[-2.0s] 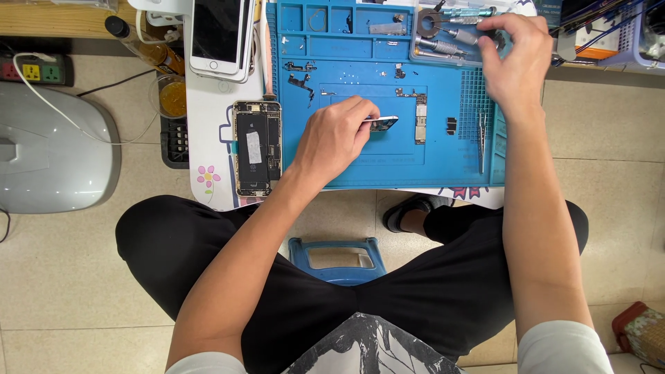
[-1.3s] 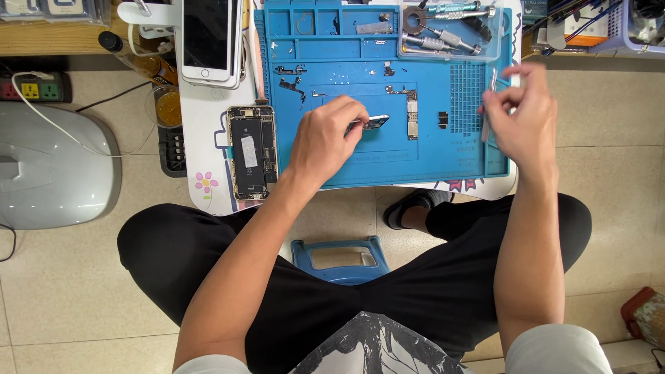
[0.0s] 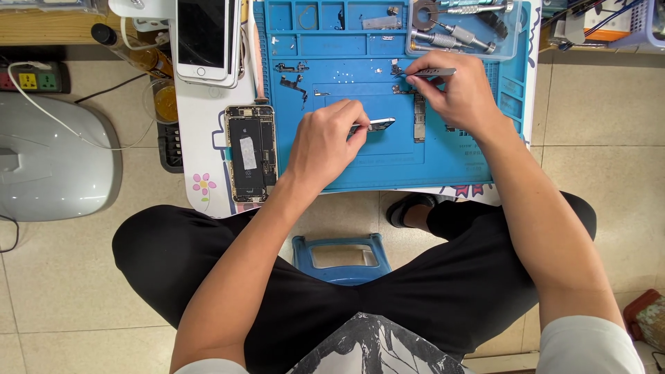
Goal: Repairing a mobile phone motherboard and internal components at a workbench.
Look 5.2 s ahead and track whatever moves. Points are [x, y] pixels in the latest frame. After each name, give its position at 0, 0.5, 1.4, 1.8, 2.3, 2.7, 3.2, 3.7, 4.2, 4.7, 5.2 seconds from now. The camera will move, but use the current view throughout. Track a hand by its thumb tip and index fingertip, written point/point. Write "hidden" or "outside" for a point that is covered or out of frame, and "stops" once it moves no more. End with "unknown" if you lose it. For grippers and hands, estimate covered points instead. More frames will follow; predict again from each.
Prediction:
metal tweezers: [428, 73] [424, 77] [443, 141] [401, 137] [396, 135] [396, 136] [395, 136] [466, 135] [500, 124] [486, 121] [481, 136]
left hand: [359, 127]/[360, 127] [358, 126]/[359, 128] [354, 112]/[367, 105] [351, 114]/[364, 112] [348, 114]/[362, 116] [349, 114]/[363, 113] [347, 115]/[362, 114] [351, 115]/[364, 112] [351, 117]/[361, 110] [349, 116]/[362, 108] [346, 120]/[357, 112]
right hand: [411, 82]/[411, 74] [410, 82]/[409, 76] [414, 138]/[414, 134] [381, 133]/[379, 132] [379, 131]/[376, 131] [379, 132]/[376, 131] [378, 131]/[376, 132] [440, 117]/[442, 114] [495, 125]/[500, 104] [486, 126]/[497, 101] [487, 37]/[488, 30]

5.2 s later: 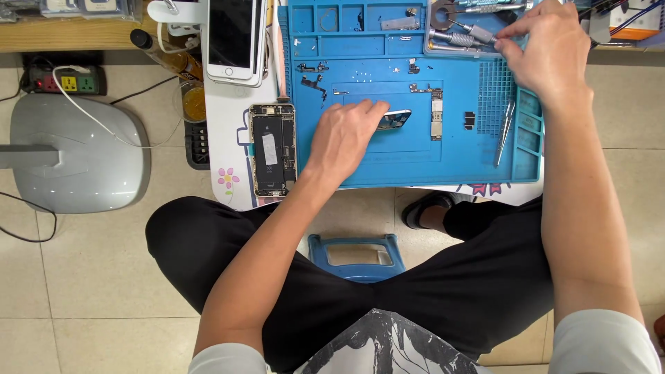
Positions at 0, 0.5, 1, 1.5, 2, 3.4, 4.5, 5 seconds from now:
white phone screen assembly: [389, 119] [387, 121] [387, 123] [384, 123] [383, 123] [383, 123] [377, 120] [375, 121]
silver precision screwdriver: [482, 34] [492, 67] [404, 117] [396, 112] [394, 113] [393, 114] hidden hidden
left hand: [365, 119]/[376, 111] [366, 115]/[381, 106] [367, 127]/[383, 106] [374, 115]/[377, 114] [376, 114]/[378, 113] [375, 113]/[376, 114] [365, 125]/[358, 115] [362, 127]/[358, 118]
right hand: [508, 40]/[509, 33] [502, 63]/[502, 52] [409, 120]/[405, 116] [394, 115]/[396, 111] [393, 115]/[394, 112] [391, 117]/[395, 113] [387, 113]/[387, 110] [375, 106]/[377, 101]

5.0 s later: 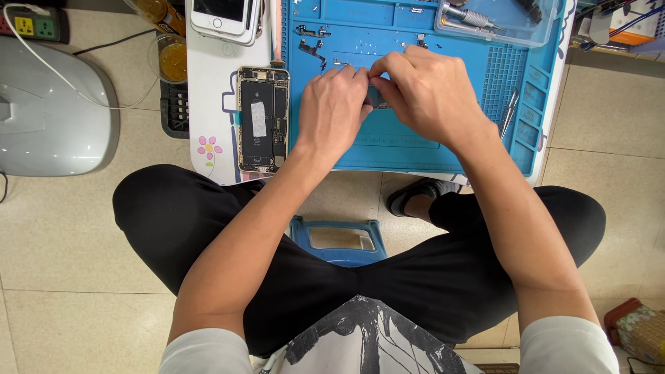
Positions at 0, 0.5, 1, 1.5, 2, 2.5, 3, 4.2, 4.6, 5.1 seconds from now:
right hand: [379, 78]/[382, 72] [374, 76]/[382, 71] [384, 71]/[393, 73] [384, 77]/[383, 72] [412, 79]/[419, 80] [406, 78]/[413, 82] [406, 81]/[413, 83] [405, 82]/[412, 82] [404, 81]/[413, 81] [400, 87]/[406, 84]

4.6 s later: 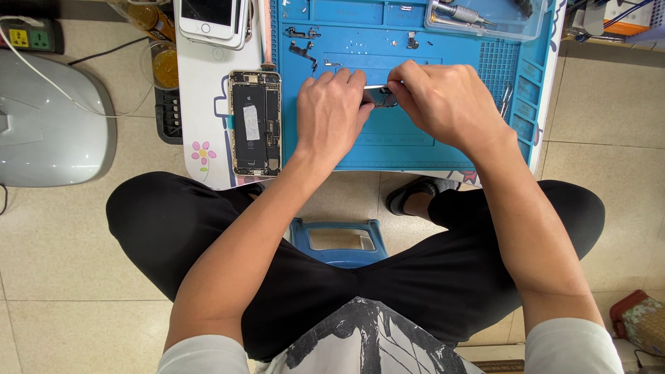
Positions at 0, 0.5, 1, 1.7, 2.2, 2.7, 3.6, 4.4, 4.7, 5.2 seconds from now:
white phone screen assembly: [374, 96] [372, 95] [373, 95] [373, 97] [373, 97] [374, 97] [376, 98] [376, 100] [388, 98] [402, 94]
silver precision screwdriver: hidden hidden hidden hidden hidden hidden [446, 72] [486, 9] stops
left hand: [362, 102]/[353, 92] [362, 103]/[354, 91] [362, 102]/[354, 91] [362, 103]/[355, 90] [362, 103]/[355, 91] [363, 103]/[355, 91] [361, 100]/[353, 92] [344, 101]/[357, 91] [358, 94]/[376, 72] [376, 92]/[390, 80]
right hand: [397, 81]/[406, 81] [393, 87]/[400, 83] [392, 86]/[394, 82] [391, 85]/[391, 79] [388, 89]/[388, 84] [393, 88]/[383, 74] [464, 40]/[455, 27] [508, 14]/[500, 5] [526, 50]/[535, 49] [501, 102]/[513, 110]

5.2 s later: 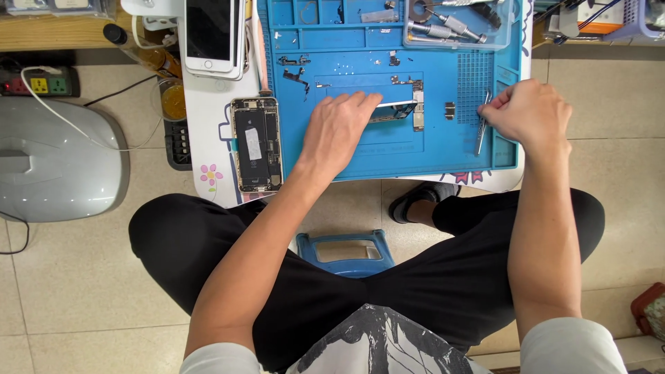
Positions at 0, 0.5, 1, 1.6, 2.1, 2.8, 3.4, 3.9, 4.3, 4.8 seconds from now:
white phone screen assembly: [387, 111] [382, 123] stops
metal tweezers: [482, 123] [467, 45] [396, 31] [383, 34] [381, 34] [387, 59] [382, 144] [373, 142] [373, 142] [381, 140]
left hand: [363, 112]/[374, 99] [355, 120]/[370, 108] [355, 119]/[363, 116] [354, 122]/[361, 119] [353, 122]/[361, 119] [356, 120]/[368, 108] [354, 126]/[369, 108] [352, 115]/[370, 111] stops
right hand: [486, 109]/[499, 116] [462, 50]/[462, 39] [403, 43]/[403, 38] [401, 40]/[401, 38] [403, 39]/[402, 39] [407, 65]/[403, 58] [398, 144]/[394, 143] [387, 144]/[383, 142] [388, 143]/[383, 142] [394, 142]/[392, 139]

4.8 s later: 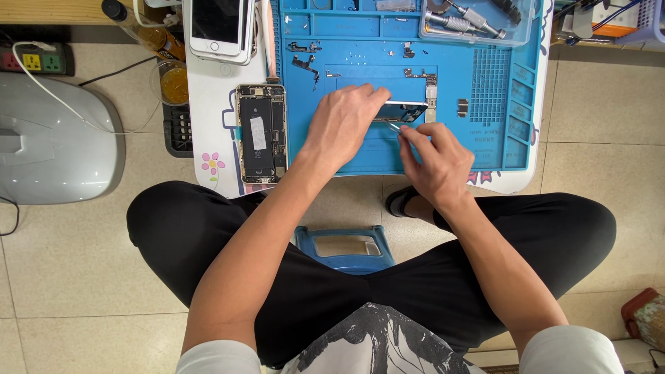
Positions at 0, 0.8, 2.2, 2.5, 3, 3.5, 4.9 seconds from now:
metal tweezers: [400, 129] [399, 125] [463, 52] [447, 7] [430, 3] [425, 9] [450, 83]
left hand: [363, 101]/[382, 99] [365, 103]/[384, 94] [364, 110]/[377, 101] [358, 109]/[376, 95] [357, 112]/[372, 100] [367, 122]/[378, 88] [386, 101]/[391, 97]
right hand: [406, 132]/[405, 130] [406, 130]/[403, 129] [449, 49]/[454, 33] [430, 9]/[431, 6] [416, 3]/[419, 1] [413, 7]/[415, 6] [437, 80]/[430, 87]

